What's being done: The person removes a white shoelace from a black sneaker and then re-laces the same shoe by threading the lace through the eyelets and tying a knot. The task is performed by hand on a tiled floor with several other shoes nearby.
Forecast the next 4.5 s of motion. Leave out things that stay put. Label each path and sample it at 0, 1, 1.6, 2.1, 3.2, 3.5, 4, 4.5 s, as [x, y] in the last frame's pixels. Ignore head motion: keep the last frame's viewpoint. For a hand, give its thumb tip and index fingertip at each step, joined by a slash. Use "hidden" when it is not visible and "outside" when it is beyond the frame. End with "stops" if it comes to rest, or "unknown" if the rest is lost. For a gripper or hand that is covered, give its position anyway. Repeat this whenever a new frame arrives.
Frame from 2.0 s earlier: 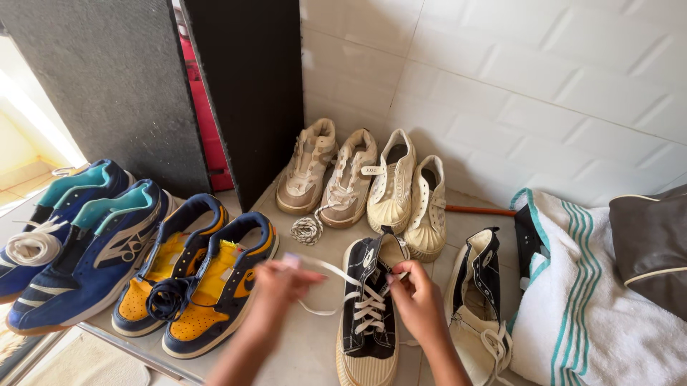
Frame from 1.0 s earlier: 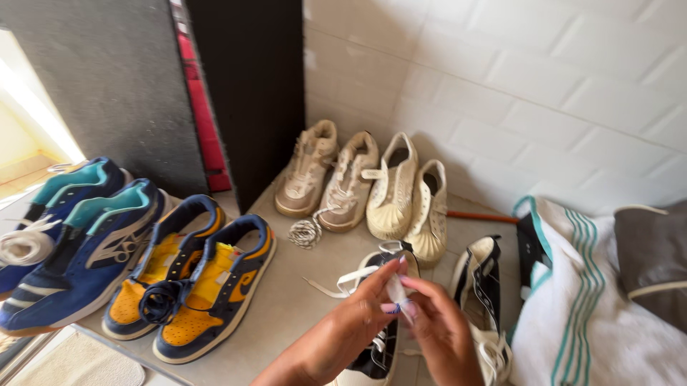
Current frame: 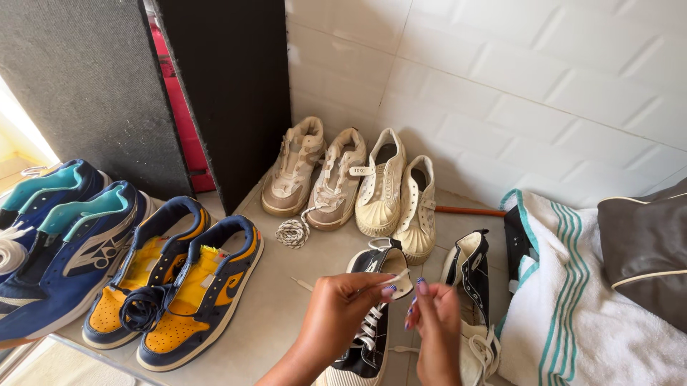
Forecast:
white shoelace: [372, 306] [372, 314] [376, 319] [374, 315] [359, 315] [361, 319] [358, 323] [345, 299]
left hand: [390, 289]/[395, 275] [376, 311]/[373, 305] [379, 295]/[376, 295] [361, 270]/[351, 268] [360, 275]/[355, 283] [368, 285]/[363, 285] [355, 282]/[350, 287] [277, 234]/[286, 247]
right hand: [414, 288]/[415, 288] [400, 299]/[387, 312] [384, 310]/[387, 309] [494, 283]/[486, 277] [370, 291]/[385, 285] [374, 289]/[387, 287] [365, 292]/[384, 288] [371, 297]/[376, 280]

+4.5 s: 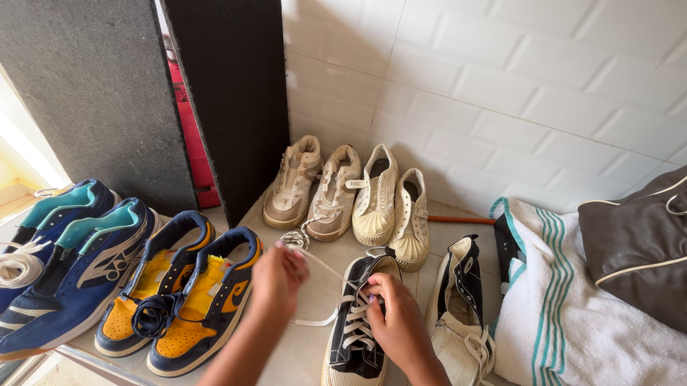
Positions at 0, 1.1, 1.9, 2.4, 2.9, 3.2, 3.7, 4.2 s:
black high-top sneaker: [360, 320] [362, 325] [370, 320] stops
white shoelace: [346, 303] [381, 313] [363, 319] [364, 319] [363, 322] [363, 319] [366, 341] [363, 347]
left hand: [279, 244]/[288, 255] [376, 299]/[383, 291] [381, 277]/[384, 273] [390, 275]/[389, 262] [392, 261]/[397, 250] [380, 245]/[380, 236] [376, 311]/[382, 310] [379, 306]/[385, 300]
right hand: [370, 298]/[374, 282] [400, 302]/[396, 294] [390, 291]/[391, 269] [400, 276]/[394, 277] [429, 285]/[425, 277] [406, 300]/[418, 300] [403, 303]/[400, 303] [413, 298]/[393, 299]

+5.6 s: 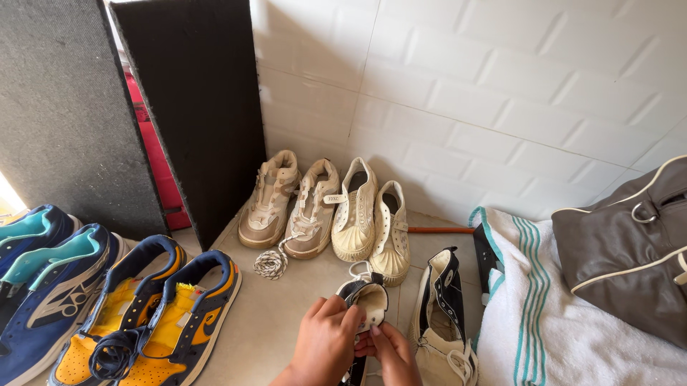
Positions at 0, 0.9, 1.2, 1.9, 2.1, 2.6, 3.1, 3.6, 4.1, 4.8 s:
black high-top sneaker: [360, 327] [339, 344] [337, 339] [334, 332] [338, 324] [353, 310] [457, 219] [446, 242] stops
white shoelace: hidden [345, 345] [452, 236] stops
black high-top sneaker: [442, 318] [442, 318] [442, 318] [442, 318] [442, 318] [444, 312] [416, 344] [353, 339] [348, 363] [341, 358]
left hand: [353, 329]/[355, 319] [340, 299]/[333, 270] [329, 295]/[333, 276] [338, 318]/[308, 268] [357, 371]/[312, 294] [345, 315]/[334, 310] [460, 205]/[453, 201] [358, 327]/[336, 289] [310, 358]/[305, 317] outside
right hand: [375, 327]/[362, 332] [384, 307]/[379, 296] [349, 317]/[346, 308] [342, 276]/[348, 273] [350, 267]/[351, 257] [417, 352]/[441, 336] outside outside [375, 351]/[388, 340] [353, 382]/[341, 376]

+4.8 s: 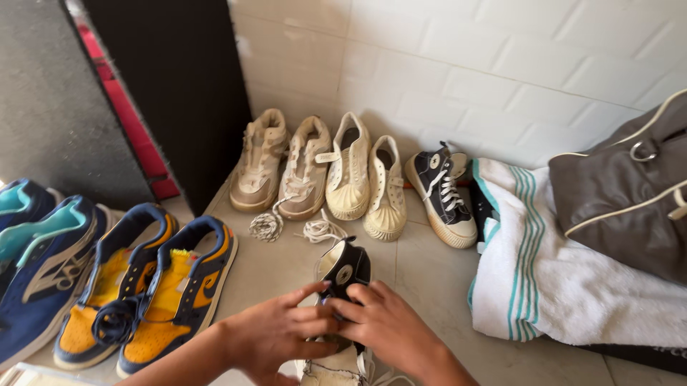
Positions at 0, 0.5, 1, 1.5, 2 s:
left hand: [295, 382]/[340, 350] [332, 305]/[330, 292] [353, 279]/[343, 261] [349, 307]/[344, 255] [338, 278]/[338, 254]
right hand: [354, 332]/[342, 327] [384, 327]/[378, 294] [341, 321]/[367, 305] [354, 305]/[363, 282] [356, 317]/[364, 302]

